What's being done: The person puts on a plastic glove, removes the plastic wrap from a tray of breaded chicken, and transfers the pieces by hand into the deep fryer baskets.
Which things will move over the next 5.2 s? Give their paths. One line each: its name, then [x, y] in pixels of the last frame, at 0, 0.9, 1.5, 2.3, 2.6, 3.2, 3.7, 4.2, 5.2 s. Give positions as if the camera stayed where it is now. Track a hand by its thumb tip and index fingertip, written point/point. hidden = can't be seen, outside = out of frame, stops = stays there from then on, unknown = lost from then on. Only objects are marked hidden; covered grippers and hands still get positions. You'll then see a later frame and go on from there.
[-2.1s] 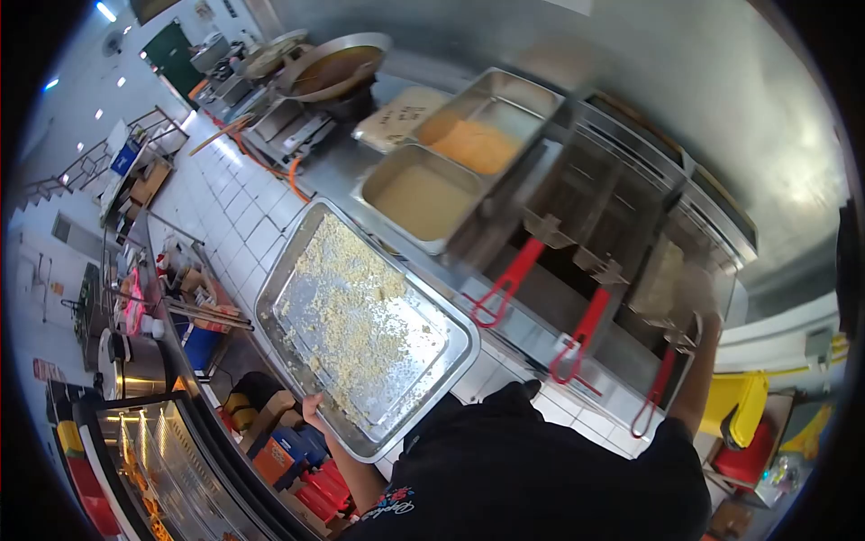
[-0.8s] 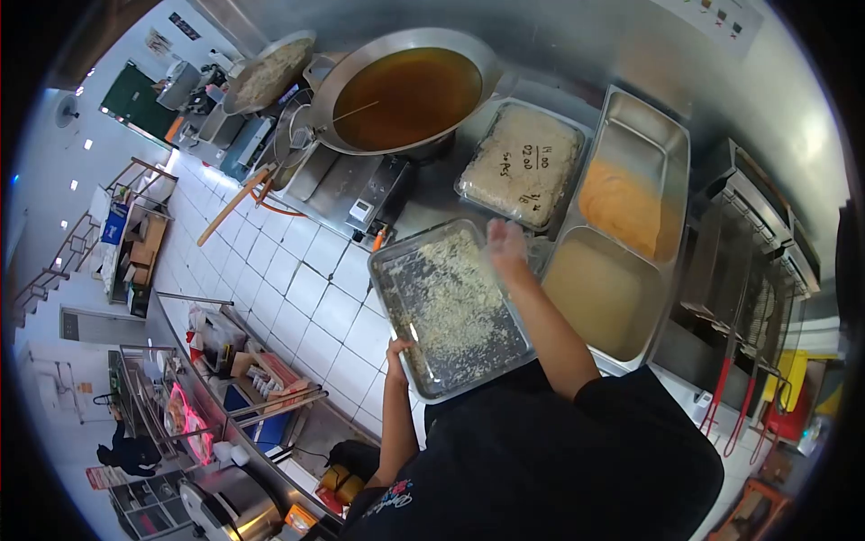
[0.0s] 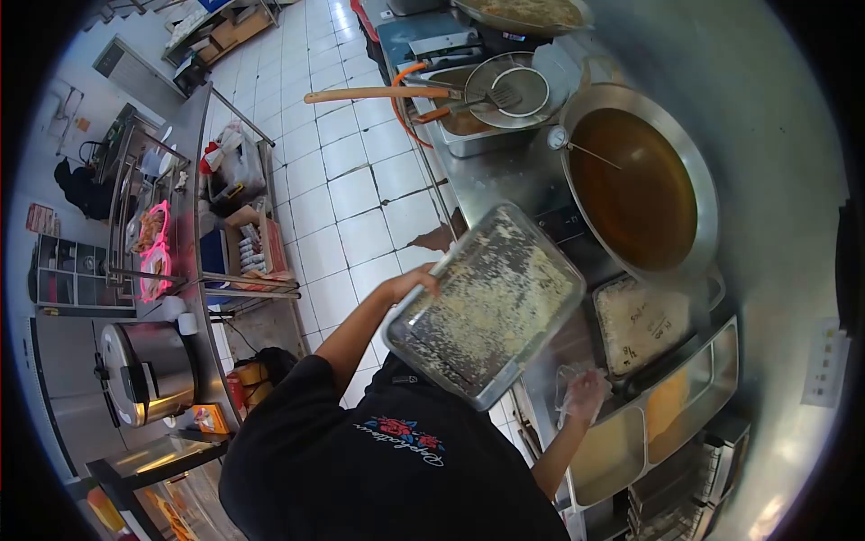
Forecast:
metal tray with crumbs: [484, 304] [447, 103] [489, 236] [613, 468] [617, 456] stops
tray of breaded chicken: [646, 322] [646, 322] [646, 322] [646, 322] [646, 322] [650, 324] [641, 328] [578, 353] [549, 362]
plastic wrap with marker writing: [649, 323] [649, 323] [649, 323] [649, 323] [649, 323] [649, 323] [643, 326] [576, 354] [575, 359]
crumpled piece of clear plastic: [568, 381] [568, 381] [568, 381] [568, 381] [568, 381] [581, 380] [500, 393] [510, 411] hidden
left hand: [435, 288]/[452, 272] [381, 118]/[385, 122] [408, 222]/[428, 216] [611, 449]/[607, 430] [607, 421]/[603, 407] [605, 319]/[604, 324] [597, 320]/[593, 316] [510, 357]/[510, 365] [463, 308]/[464, 319]
right hand: [599, 372]/[594, 368] [574, 379]/[572, 377] [573, 414]/[560, 387] [569, 518]/[563, 511] [551, 518]/[555, 513] [600, 386]/[607, 390] [530, 400]/[538, 401] [537, 407]/[537, 404] [495, 317]/[496, 311]

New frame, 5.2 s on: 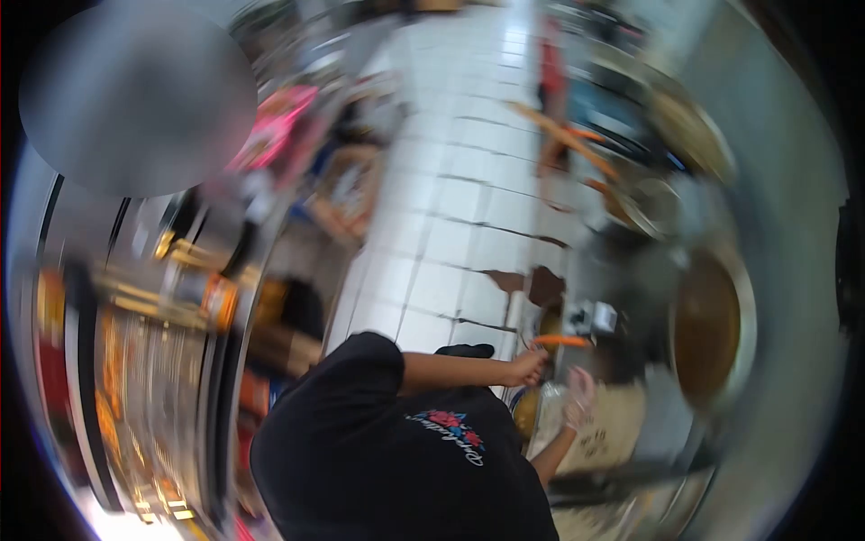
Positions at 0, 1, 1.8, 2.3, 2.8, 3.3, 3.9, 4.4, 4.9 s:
left hand: [548, 350]/[543, 359] [507, 351]/[512, 358] [610, 391]/[625, 384] [556, 388]/[547, 399] [560, 410]/[548, 424] [564, 409]/[548, 423] [564, 413]/[549, 426] [562, 410]/[557, 411] [560, 412]/[554, 411]
right hand: [574, 370]/[575, 366] [617, 373]/[621, 371] [578, 424]/[581, 423] [529, 455]/[527, 444] [537, 447]/[538, 437] [535, 449]/[534, 442] [541, 450]/[533, 444] [536, 450]/[529, 445] [541, 450]/[549, 431]

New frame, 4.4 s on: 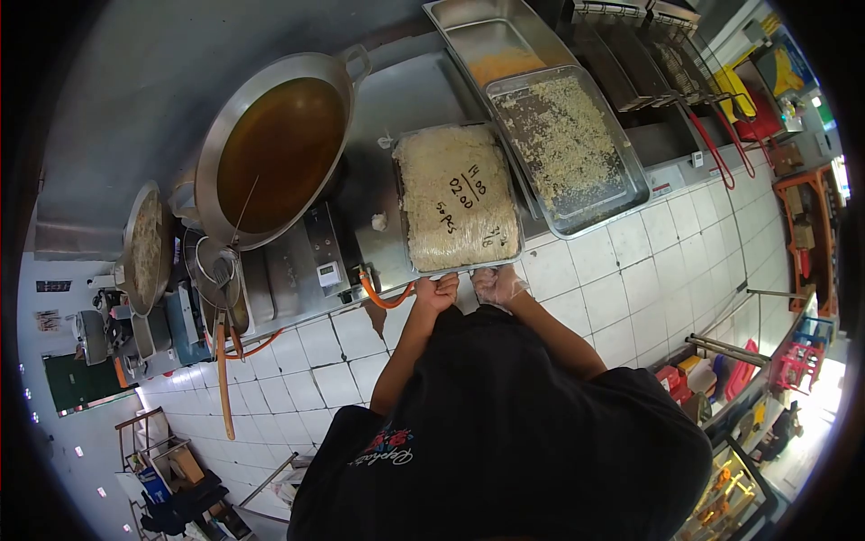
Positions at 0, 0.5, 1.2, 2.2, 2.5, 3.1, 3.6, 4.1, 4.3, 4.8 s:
plastic wrap with marker writing: [461, 196] [461, 196] [463, 195] [465, 198] [466, 198] [468, 192] [469, 189] stops
left hand: [438, 258]/[440, 268] [441, 260]/[442, 271] [403, 256]/[418, 277] [404, 254]/[401, 275] [406, 252]/[405, 273] [399, 254]/[414, 261] [416, 203]/[430, 194] [434, 232]/[443, 223] [443, 230]/[444, 228] [513, 264]/[517, 270]
right hand: [494, 250]/[492, 266] [490, 249]/[466, 254] [517, 238]/[504, 257] [525, 249]/[524, 249] [523, 249]/[525, 252] [533, 226]/[536, 228] [524, 231]/[534, 229] [530, 240]/[533, 231] [532, 237]/[535, 231] [536, 232]/[538, 230]

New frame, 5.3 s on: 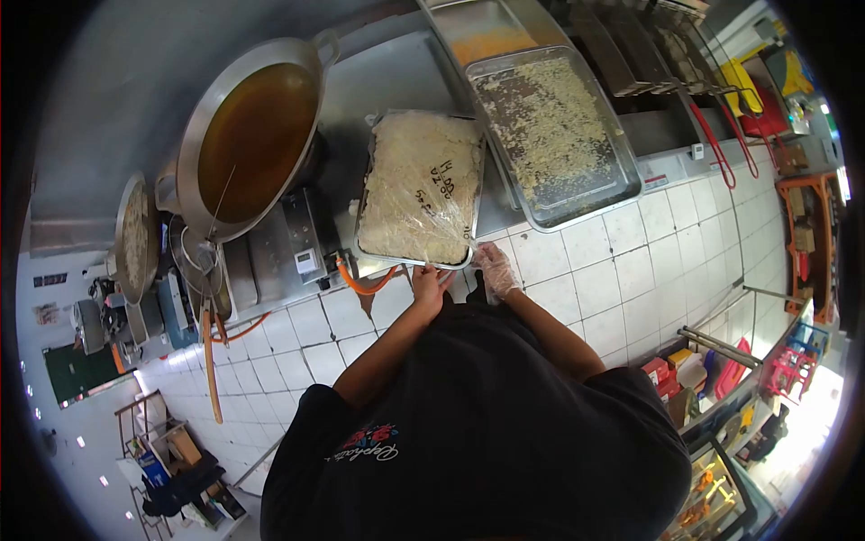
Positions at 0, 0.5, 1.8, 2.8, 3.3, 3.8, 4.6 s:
plastic wrap with marker writing: [437, 185] [438, 192] [435, 174] [421, 167] stops
left hand: [436, 264]/[431, 258] [394, 264]/[397, 267] [444, 215]/[428, 199] [371, 164]/[366, 153] [415, 180]/[408, 156] [392, 184]/[382, 165] [356, 195]/[353, 185]
right hand: [477, 248]/[476, 249] [473, 246]/[477, 239] [452, 194]/[465, 195] [458, 154]/[467, 155] [424, 188]/[432, 158] [443, 186]/[456, 158] [462, 191]/[475, 164]

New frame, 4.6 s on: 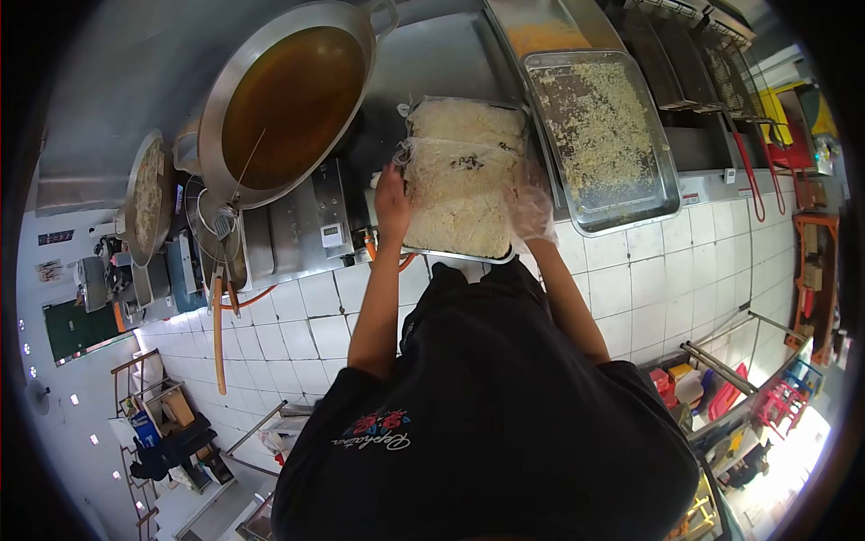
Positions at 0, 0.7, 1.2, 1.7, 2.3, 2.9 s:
tray of breaded chicken: [461, 179] [461, 179] [461, 179] [461, 179] [464, 184] [461, 216]
left hand: [398, 173]/[394, 162] [410, 253]/[416, 251] [418, 261]/[423, 270] [450, 149]/[443, 145] [483, 94]/[479, 95] [453, 125]/[445, 136]
right hand: [508, 183]/[525, 157] [477, 238]/[467, 231] [450, 242]/[446, 229] [545, 274]/[541, 281] [485, 261]/[475, 257] [513, 290]/[504, 290]

